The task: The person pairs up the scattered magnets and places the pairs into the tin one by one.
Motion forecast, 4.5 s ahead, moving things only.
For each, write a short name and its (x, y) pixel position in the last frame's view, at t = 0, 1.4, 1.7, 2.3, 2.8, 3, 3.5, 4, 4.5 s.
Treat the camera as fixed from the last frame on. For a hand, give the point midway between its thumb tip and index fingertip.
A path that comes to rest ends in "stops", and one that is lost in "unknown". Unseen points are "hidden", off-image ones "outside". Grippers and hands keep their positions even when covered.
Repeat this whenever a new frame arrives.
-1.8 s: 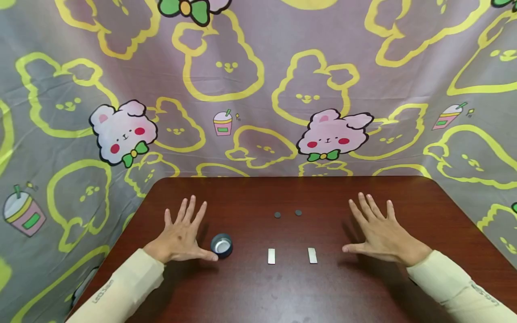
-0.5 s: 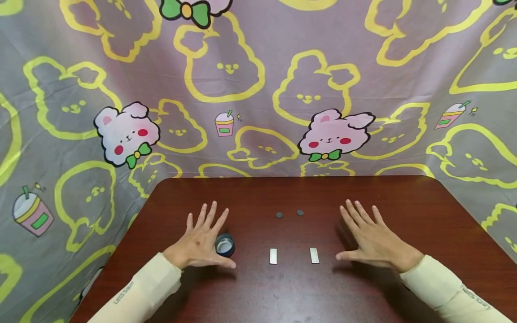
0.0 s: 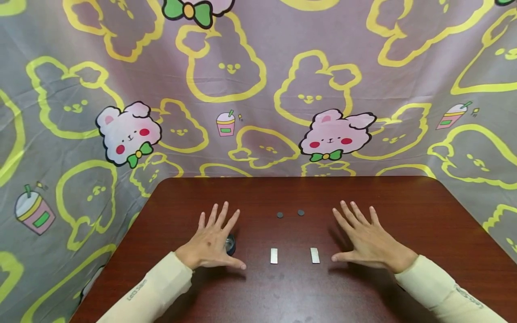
silver rectangular magnet: (274, 256) (274, 256) (274, 256) (274, 254) (275, 253) (276, 253) (278, 252) (283, 252) (285, 250)
silver rectangular magnet: (315, 255) (315, 255) (315, 255) (314, 253) (314, 254) (314, 254) (309, 253) (304, 253) (301, 252)
left hand: (242, 237) (270, 256) (272, 257) (275, 258) (276, 256) (278, 255) (280, 255) (285, 255) (288, 254)
right hand: (333, 234) (321, 253) (315, 256) (315, 250) (314, 254) (312, 255) (307, 254) (302, 254) (300, 253)

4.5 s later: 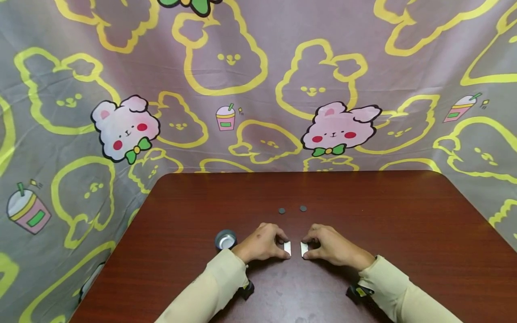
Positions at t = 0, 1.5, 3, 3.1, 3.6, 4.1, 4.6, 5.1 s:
small round dark metal tin: (226, 240) (226, 240) (226, 240) (226, 240) (226, 241) (230, 241) (235, 240) (237, 241)
silver rectangular magnet: (288, 248) (292, 248) (290, 245) (291, 246) (286, 245) (277, 239) (264, 235) (256, 231)
silver rectangular magnet: (304, 249) (298, 249) (297, 248) (297, 250) (291, 249) (281, 245) (267, 239) (258, 236)
left hand: (290, 251) (282, 245) (229, 235) (227, 237) (223, 241) (228, 242) (234, 241) (235, 241)
right hand: (302, 250) (296, 251) (295, 249) (295, 251) (291, 247) (281, 242) (268, 238) (259, 235)

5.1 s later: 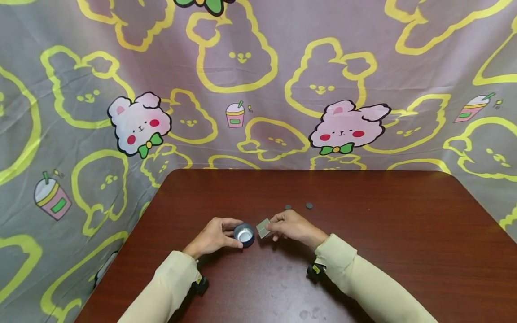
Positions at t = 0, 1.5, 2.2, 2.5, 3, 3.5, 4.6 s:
silver rectangular magnet: (263, 226) (242, 230) (240, 232) (242, 234) hidden hidden hidden
silver rectangular magnet: (265, 231) (245, 235) (243, 236) (245, 238) hidden hidden hidden
left hand: (243, 236) (242, 235) (242, 235) (242, 235) (242, 235) (242, 235) (257, 221)
right hand: (266, 230) (244, 232) (245, 231) (247, 230) (245, 236) (245, 235) (261, 226)

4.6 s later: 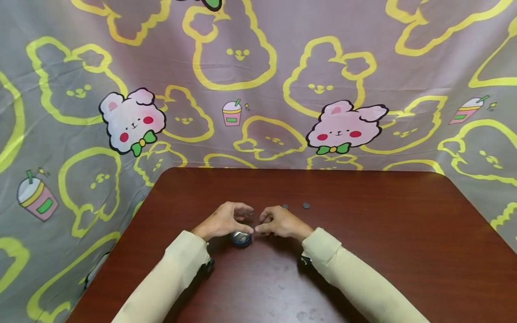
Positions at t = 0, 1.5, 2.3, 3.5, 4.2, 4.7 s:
left hand: (254, 221) (286, 207) (286, 207) (291, 209) (273, 212) (253, 219)
right hand: (258, 227) (308, 207) (305, 209) (298, 212) stops

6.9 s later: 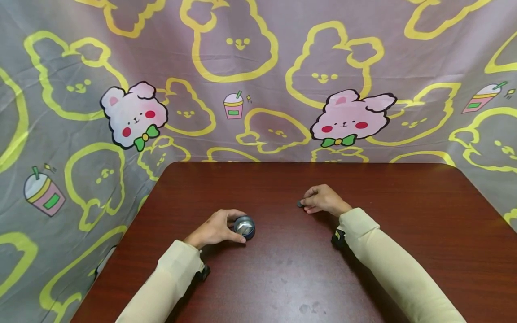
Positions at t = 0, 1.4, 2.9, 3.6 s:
dark round magnet: (300, 204) (280, 208) (248, 220) (242, 225)
dark round magnet: (304, 202) (283, 204) (252, 217) (245, 221)
right hand: (302, 203) (283, 205) (252, 218) (243, 222)

